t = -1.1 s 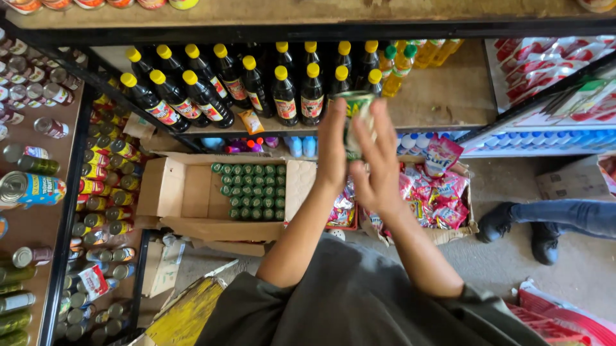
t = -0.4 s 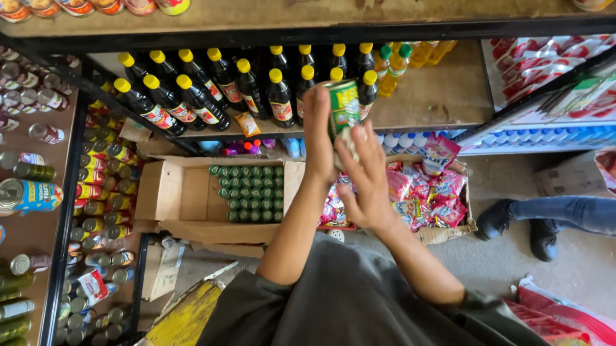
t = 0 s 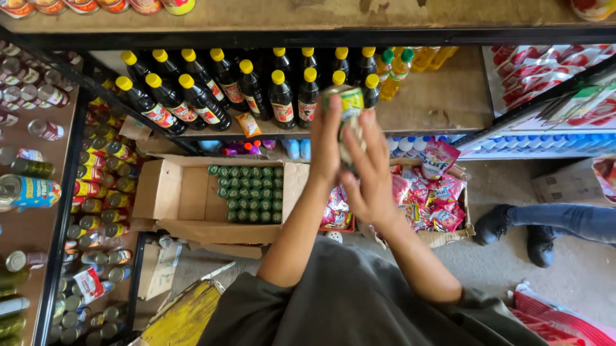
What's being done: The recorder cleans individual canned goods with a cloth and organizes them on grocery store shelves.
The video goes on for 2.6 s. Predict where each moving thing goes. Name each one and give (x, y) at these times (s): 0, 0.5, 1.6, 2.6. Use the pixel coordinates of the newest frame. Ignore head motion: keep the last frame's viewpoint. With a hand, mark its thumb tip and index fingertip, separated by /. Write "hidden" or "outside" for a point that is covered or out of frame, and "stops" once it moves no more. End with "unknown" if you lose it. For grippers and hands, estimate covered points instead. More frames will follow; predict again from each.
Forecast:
green labeled can: (347, 120) (345, 115) (355, 143) (347, 129)
small whitish cloth: (350, 139) (350, 150) (366, 112) (358, 140)
left hand: (346, 98)/(350, 84) (335, 96)/(341, 87) (362, 96)/(357, 95) (347, 108)/(354, 98)
right hand: (345, 178)/(344, 131) (344, 189)/(343, 144) (358, 155)/(356, 105) (355, 170)/(352, 127)

